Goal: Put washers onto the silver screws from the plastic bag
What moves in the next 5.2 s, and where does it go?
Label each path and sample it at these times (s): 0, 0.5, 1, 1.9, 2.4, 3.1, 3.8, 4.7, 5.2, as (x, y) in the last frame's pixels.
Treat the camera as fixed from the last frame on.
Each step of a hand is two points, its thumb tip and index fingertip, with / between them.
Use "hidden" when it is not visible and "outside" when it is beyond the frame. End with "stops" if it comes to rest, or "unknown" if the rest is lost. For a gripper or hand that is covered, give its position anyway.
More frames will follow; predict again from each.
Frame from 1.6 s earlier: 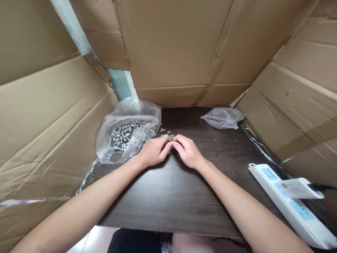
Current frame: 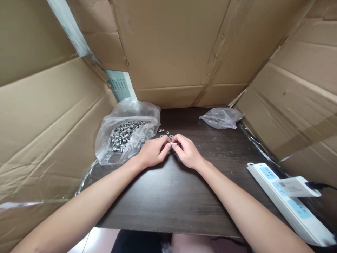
silver screw with washers: (173, 144) (172, 143) (172, 143) (171, 143) (167, 139) hidden hidden hidden hidden
large flat silver washer: (171, 136) (171, 136) (171, 136) (171, 136) (171, 136) (171, 136) (171, 136) (169, 142) (171, 146)
left hand: (171, 144)/(169, 146) (171, 144)/(169, 146) (171, 144)/(169, 146) (169, 143)/(169, 145) (164, 134)/(161, 145) (136, 120)/(128, 125) (163, 145)/(164, 142) (162, 136)/(158, 144) (166, 141)/(166, 146)
right hand: (173, 144)/(174, 146) (173, 143)/(174, 146) (173, 142)/(174, 147) (172, 143)/(171, 145) (168, 147)/(167, 145) (172, 142)/(170, 139) (195, 135)/(188, 126) (176, 147)/(166, 145) (178, 145)/(170, 141)

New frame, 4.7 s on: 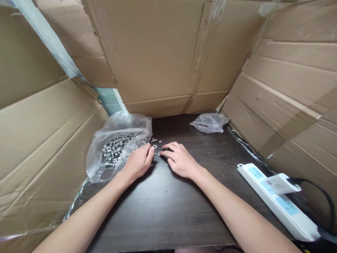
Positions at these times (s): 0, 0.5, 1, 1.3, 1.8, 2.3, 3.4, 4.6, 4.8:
silver screw: hidden hidden (151, 149) (157, 153) (157, 151) (158, 150) (162, 154) stops
large flat silver washer: (159, 154) (162, 157) (162, 157) (162, 157) (162, 157) (165, 160) (162, 154) stops
left hand: (154, 147)/(150, 156) (158, 152)/(159, 156) (155, 150)/(151, 149) (157, 154)/(156, 153) (159, 150)/(156, 154) (158, 152)/(160, 148) (162, 155)/(163, 152) stops
right hand: (169, 157)/(159, 155) (170, 155)/(163, 150) (169, 156)/(160, 151) (168, 157)/(160, 157) (165, 159)/(162, 157) (168, 162)/(166, 160) (167, 154)/(164, 153) stops

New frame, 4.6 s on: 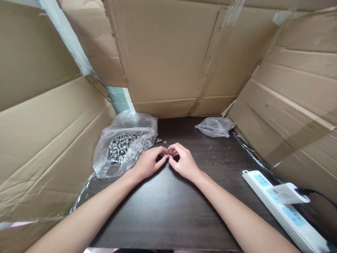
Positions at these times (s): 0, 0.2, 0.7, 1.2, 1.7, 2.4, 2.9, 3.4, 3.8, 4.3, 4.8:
small silver washer: (165, 142) (165, 142) (165, 142) (169, 144) (178, 152) (176, 152) (171, 153) (169, 152) (169, 155) stops
right hand: (171, 155)/(168, 153) (171, 156)/(168, 153) (167, 141)/(166, 142) (171, 145)/(166, 143) (184, 149)/(179, 148) (178, 153)/(174, 154) (173, 152)/(169, 151) (171, 154)/(168, 153) (172, 156)/(169, 156) (173, 158)/(171, 160) (172, 157)/(172, 160)

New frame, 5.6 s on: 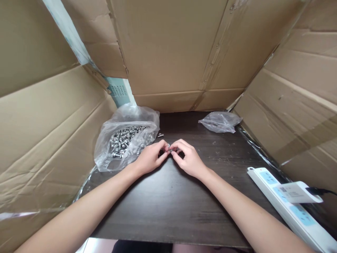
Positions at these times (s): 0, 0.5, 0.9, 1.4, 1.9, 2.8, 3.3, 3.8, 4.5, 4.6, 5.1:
right hand: (173, 152)/(169, 152) (173, 151)/(171, 153) (173, 152)/(171, 150) (173, 152)/(170, 151) (176, 157)/(179, 161) (172, 159)/(182, 165) (174, 154)/(168, 149) (175, 152)/(169, 149) (173, 150)/(172, 153) stops

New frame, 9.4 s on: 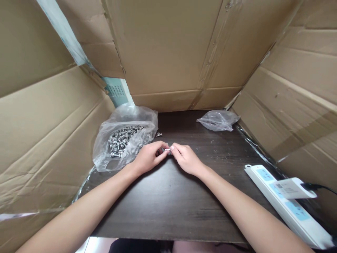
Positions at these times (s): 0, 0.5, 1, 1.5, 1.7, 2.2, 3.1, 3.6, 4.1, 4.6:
right hand: (171, 146)/(175, 156) (171, 149)/(174, 154) (172, 148)/(174, 154) (172, 146)/(175, 154) (170, 150)/(172, 152) (170, 149)/(171, 154) (172, 149)/(170, 149) (173, 149)/(170, 149) (171, 147)/(172, 154) (171, 149)/(172, 155)

